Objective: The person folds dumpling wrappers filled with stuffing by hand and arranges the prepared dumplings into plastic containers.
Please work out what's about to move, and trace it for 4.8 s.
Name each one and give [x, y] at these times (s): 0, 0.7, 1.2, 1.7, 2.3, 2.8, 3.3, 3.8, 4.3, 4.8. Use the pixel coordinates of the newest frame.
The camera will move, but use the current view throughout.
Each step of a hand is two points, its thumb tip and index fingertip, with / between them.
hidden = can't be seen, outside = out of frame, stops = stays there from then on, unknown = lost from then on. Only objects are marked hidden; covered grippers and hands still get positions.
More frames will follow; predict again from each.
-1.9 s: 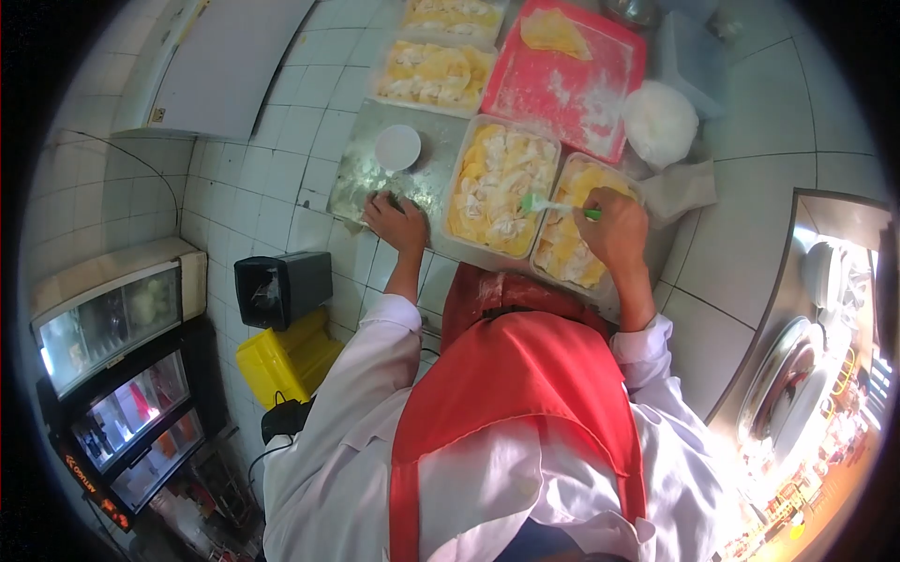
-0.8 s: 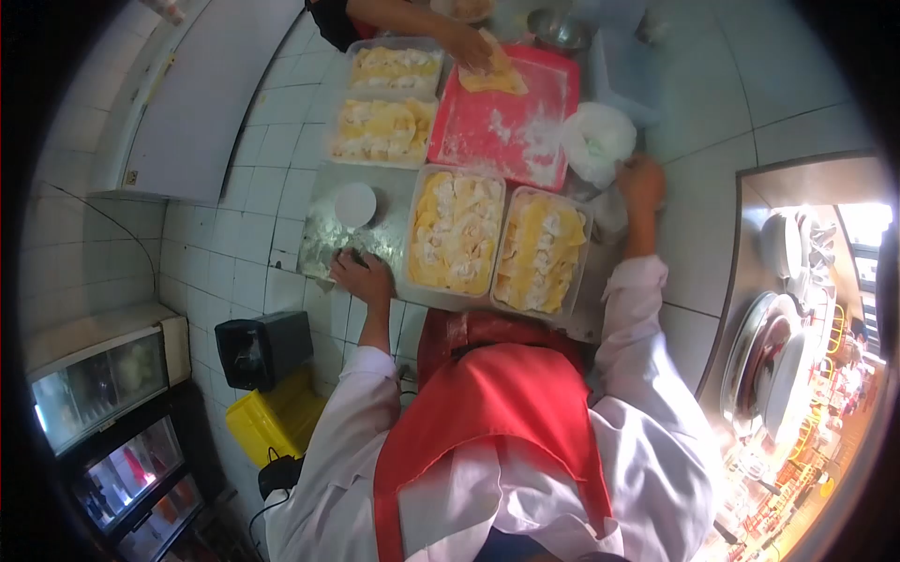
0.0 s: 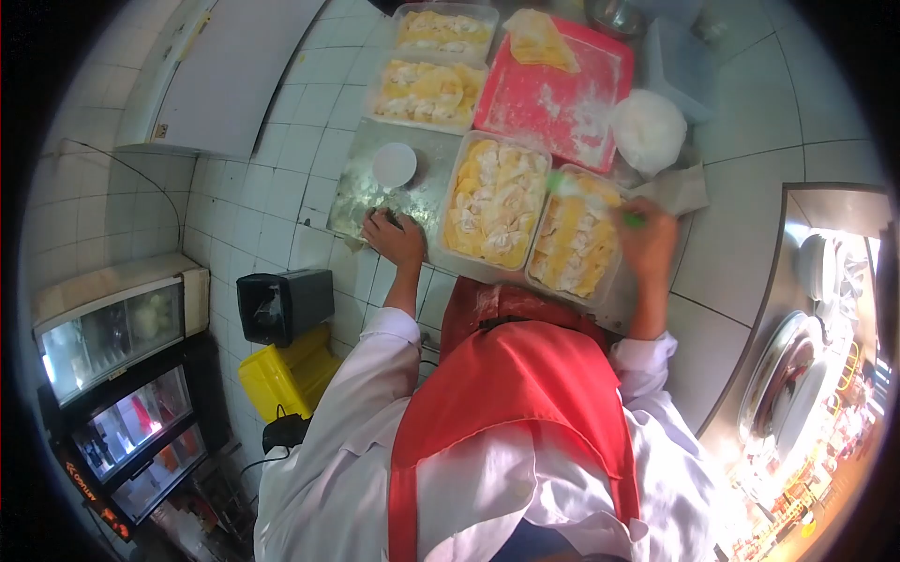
green plastic spoon: [596, 201] [654, 150] [654, 160] stops
filled yellow dumpling wrapper: [539, 39] [539, 39] [539, 39] [546, 46] [539, 45] [556, 151] [514, 194] [521, 231] [519, 227] [514, 220]
left hand: [399, 212]/[384, 206] [398, 212]/[383, 205] [360, 202]/[349, 197] [535, 41]/[531, 38] [530, 41]/[527, 38] [553, 161]/[556, 161] [494, 203]/[505, 195] [529, 193]/[531, 193] [513, 192]/[519, 193] [514, 191]/[519, 198]
right hand: [617, 206]/[626, 205] [648, 154]/[666, 144] [397, 187]/[397, 164] [516, 181]/[534, 157] [558, 217]/[590, 200] [562, 177]/[615, 153] [537, 224]/[563, 184] [538, 216]/[565, 189] [548, 213]/[555, 188] [540, 211]/[557, 178]

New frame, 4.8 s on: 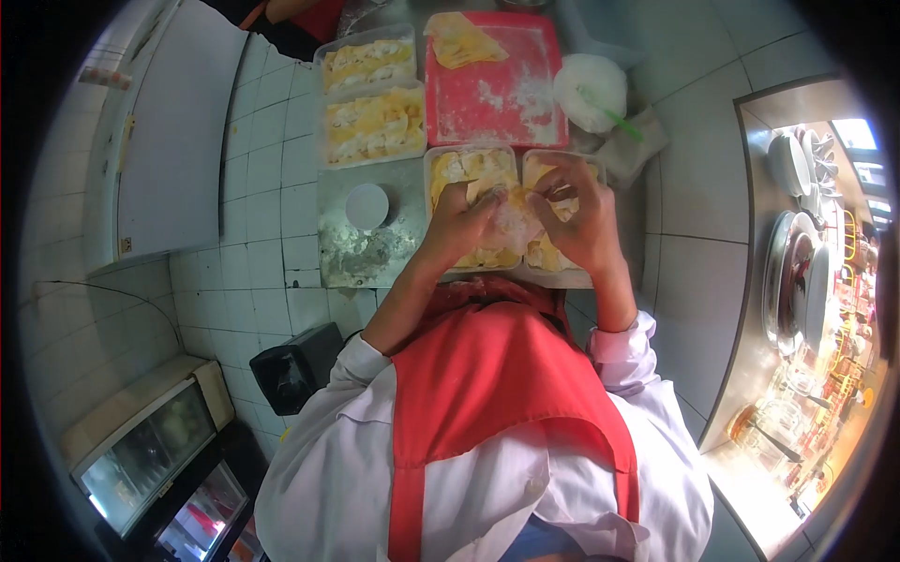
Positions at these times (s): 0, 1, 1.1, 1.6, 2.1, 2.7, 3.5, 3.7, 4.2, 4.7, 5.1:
filled yellow dumpling wrapper: [509, 214] [515, 205] [511, 204] [510, 198] [502, 209] [496, 211] [498, 218] [497, 226] [513, 262] [472, 168] [461, 164]
left hand: [502, 186]/[507, 190] [522, 197]/[516, 185] [517, 189]/[514, 180] [511, 184]/[515, 184] [514, 195]/[511, 198] [511, 210]/[515, 200] [497, 208]/[494, 213] [497, 228]/[492, 229] [515, 263]/[515, 238] [464, 189]/[439, 151] [405, 188]/[377, 165]
right hand: [532, 198]/[540, 162] [552, 181]/[559, 153] [547, 193]/[551, 166] [540, 196]/[557, 153] [523, 213]/[536, 173] [510, 228]/[511, 163] [533, 219]/[518, 182] [524, 224]/[527, 172] [528, 245]/[535, 227] [482, 147]/[479, 138] [466, 153]/[458, 144]

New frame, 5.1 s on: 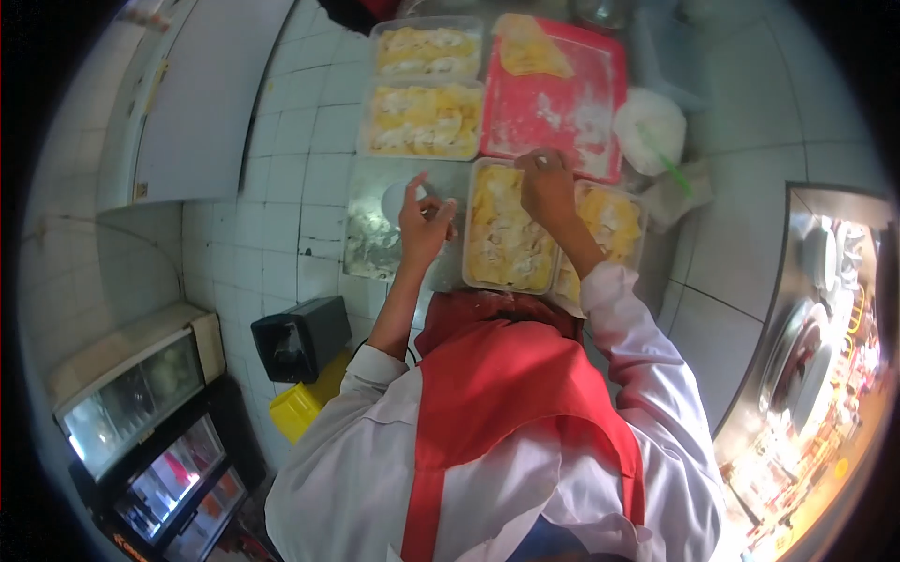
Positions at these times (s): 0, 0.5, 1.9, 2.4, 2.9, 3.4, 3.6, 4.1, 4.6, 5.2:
filled yellow dumpling wrapper: [532, 48] [532, 48] [551, 175] [540, 210] [544, 218] [534, 207] [532, 208] [533, 203] [529, 234] [523, 247]
left hand: [452, 201]/[426, 170] [387, 165]/[370, 149] [534, 142]/[534, 151] [540, 191]/[547, 197] [556, 208]/[554, 214] [556, 205]/[557, 206] [558, 215]/[557, 216] [551, 205]/[553, 195] [526, 231]/[524, 227] [526, 243]/[519, 219]
right hand: [518, 175]/[513, 164] [409, 224]/[412, 202] [576, 162]/[584, 127] [568, 207]/[581, 164] [580, 217]/[590, 179] [567, 232]/[578, 204] [564, 239]/[574, 198] [581, 223]/[585, 196] [559, 238]/[568, 189] [543, 228]/[548, 199]

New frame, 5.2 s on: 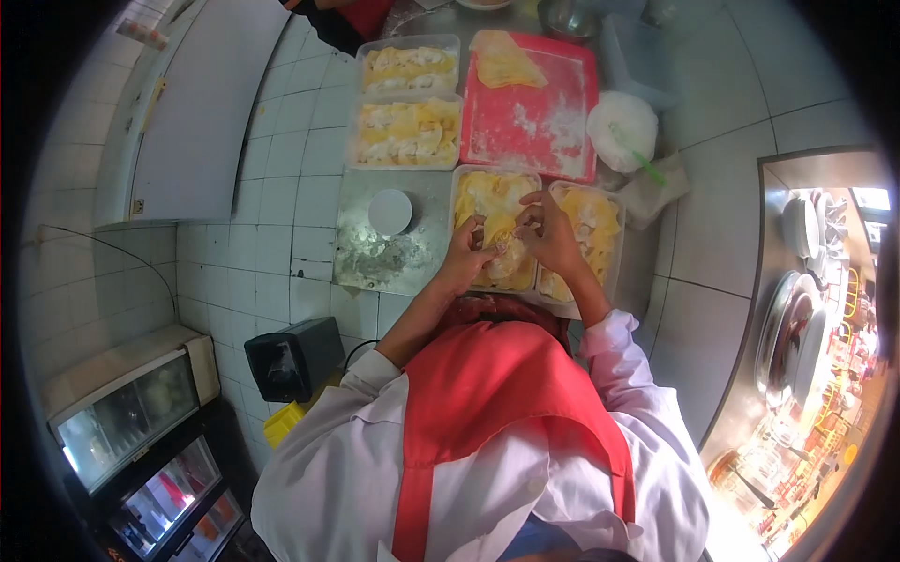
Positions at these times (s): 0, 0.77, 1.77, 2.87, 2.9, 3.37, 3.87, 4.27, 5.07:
filled yellow dumpling wrapper: [505, 60] [505, 60] [500, 57] [524, 177] [524, 178] [513, 183] [515, 189] [518, 196] [510, 207]
left hand: [505, 241]/[497, 220] [410, 203]/[387, 187] [499, 57]/[496, 52] [520, 167]/[527, 174] [520, 168]/[527, 176] [524, 181]/[529, 176] [527, 189]/[530, 183] [525, 198]/[531, 193] [504, 202]/[501, 206]
right hand: [520, 225]/[524, 198] [445, 214]/[433, 195] [542, 203]/[551, 176] [554, 184]/[566, 143] [552, 185]/[563, 147] [542, 197]/[561, 168] [542, 208]/[539, 162] [528, 212]/[533, 155] [537, 206]/[537, 162]

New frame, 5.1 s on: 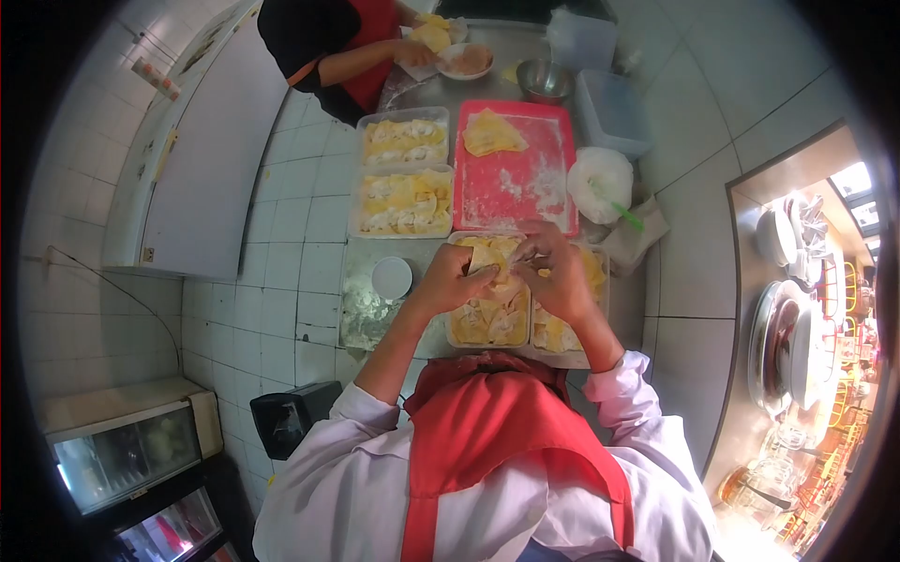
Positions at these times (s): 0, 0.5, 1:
filled yellow dumpling wrapper: [495, 267] [492, 283] [487, 300]
left hand: [492, 264]/[489, 267] [490, 282]/[491, 270] [473, 291]/[464, 282]
right hand: [520, 264]/[516, 225] [512, 270]/[519, 234] [502, 285]/[500, 265]

